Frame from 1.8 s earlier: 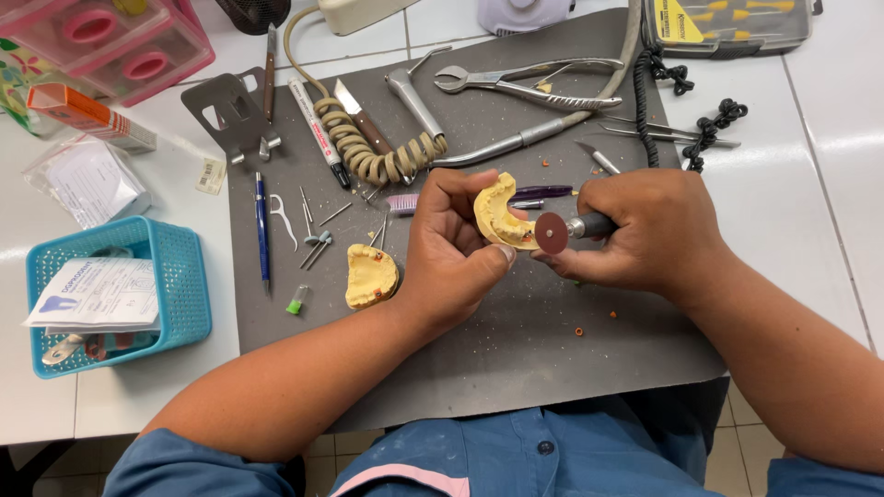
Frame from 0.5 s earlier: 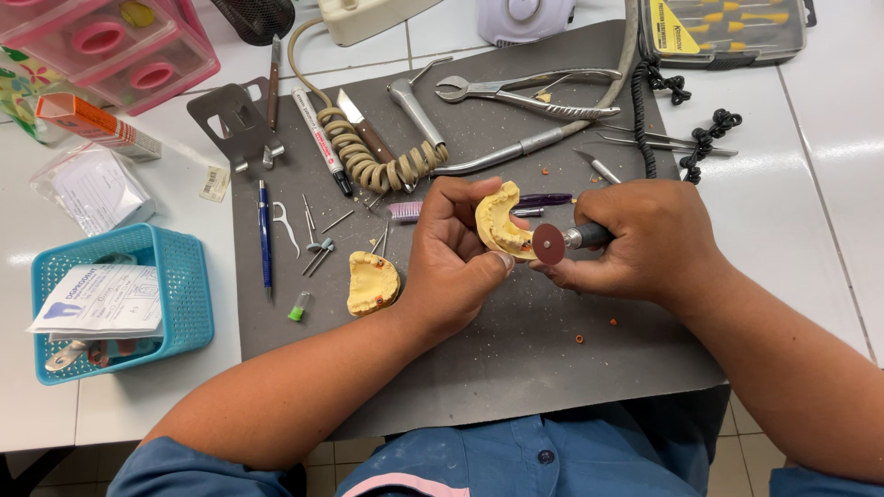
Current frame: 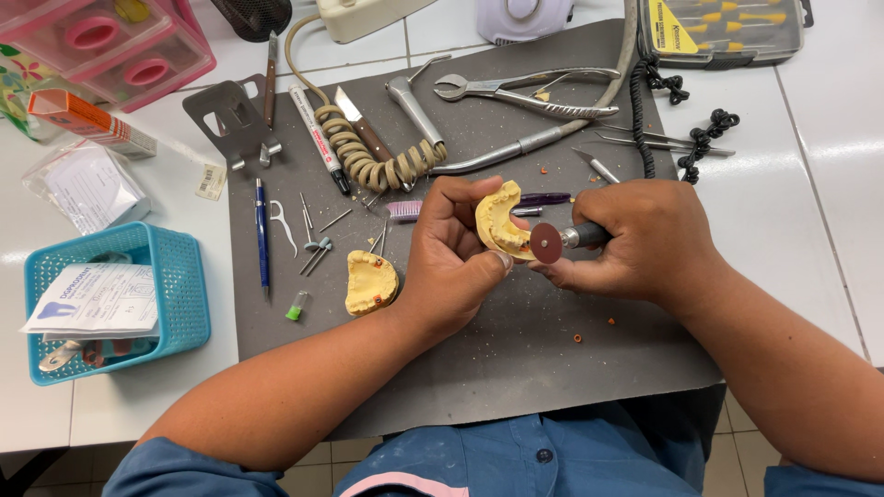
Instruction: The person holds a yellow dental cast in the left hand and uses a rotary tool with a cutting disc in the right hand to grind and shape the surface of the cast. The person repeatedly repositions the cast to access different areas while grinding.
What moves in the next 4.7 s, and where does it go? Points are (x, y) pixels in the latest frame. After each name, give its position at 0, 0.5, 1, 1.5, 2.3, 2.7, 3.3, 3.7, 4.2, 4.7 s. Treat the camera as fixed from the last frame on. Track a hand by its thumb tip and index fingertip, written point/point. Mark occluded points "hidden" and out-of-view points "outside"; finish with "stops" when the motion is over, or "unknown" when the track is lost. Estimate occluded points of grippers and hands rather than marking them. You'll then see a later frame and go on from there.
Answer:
yellow horseshoe-shaped dental cast: (497, 224) (499, 224) (499, 224) (500, 225) (498, 224) (499, 224) (504, 227) (517, 231) (504, 238) (501, 238)
rotary tool with cutting disc: (576, 236) (575, 236) (576, 236) (574, 238) (573, 236) (574, 236) (589, 226) (595, 222) (588, 232) (582, 240)
left hand: (506, 253)/(495, 185) (505, 255)/(498, 185) (508, 253)/(499, 184) (506, 253)/(498, 187) (505, 252)/(499, 187) (505, 253)/(496, 187) (509, 246)/(492, 197) (517, 251)/(503, 210) (514, 266)/(492, 206) (511, 272)/(491, 216)

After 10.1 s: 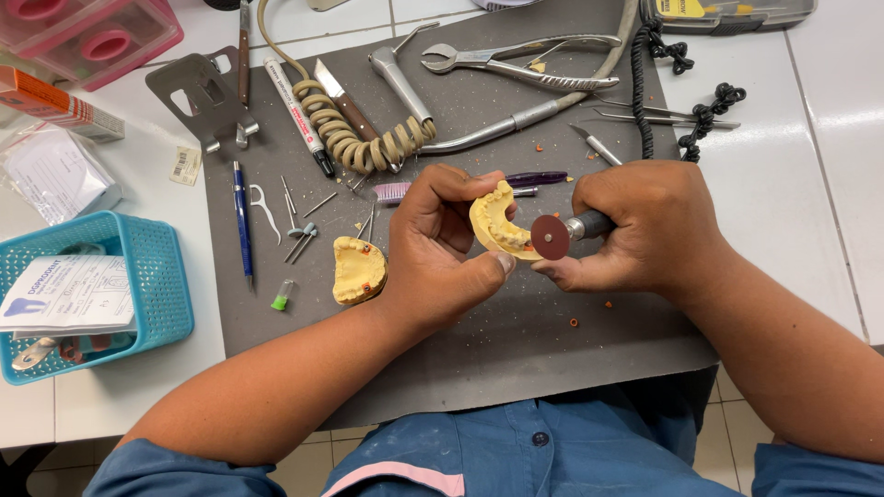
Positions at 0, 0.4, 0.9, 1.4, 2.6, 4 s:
yellow horseshoe-shaped dental cast: (497, 225) (500, 229) (505, 231) (506, 241) stops
left hand: (506, 257)/(490, 192) (505, 248)/(487, 202) (506, 251)/(486, 207) (508, 265)/(485, 214) stops

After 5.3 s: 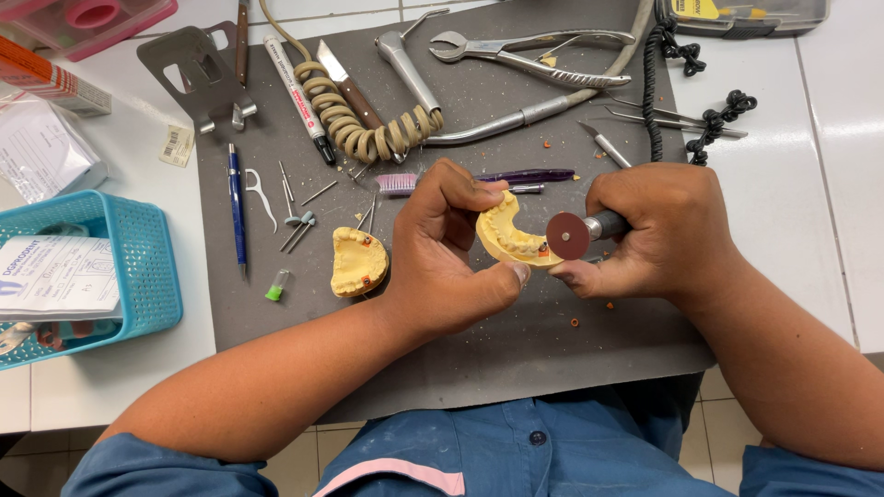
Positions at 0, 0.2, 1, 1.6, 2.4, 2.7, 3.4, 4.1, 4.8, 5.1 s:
yellow horseshoe-shaped dental cast: (507, 235) (506, 235) (506, 236) (508, 236) (509, 236) (510, 239) (520, 246) (541, 248) stops
rotary tool with cutting disc: (597, 226) (596, 227) (595, 228) (595, 228) (599, 226) (597, 227) (608, 230) (610, 241) (603, 249) (601, 249)
left hand: (515, 265)/(490, 213) (514, 267)/(489, 215) (514, 266)/(489, 215) (517, 267)/(492, 216) (517, 265)/(491, 215) (515, 263)/(493, 207) (510, 261)/(503, 218) (524, 282)/(555, 193) (524, 282)/(558, 199) (525, 285)/(558, 201)
right hand: (549, 275)/(612, 227) (551, 277)/(611, 228) (548, 277)/(614, 230) (550, 277)/(607, 227) (549, 274)/(608, 230) (549, 276)/(608, 226) (551, 284)/(607, 237) (552, 299)/(615, 237) (546, 302)/(613, 248) (548, 300)/(613, 247)

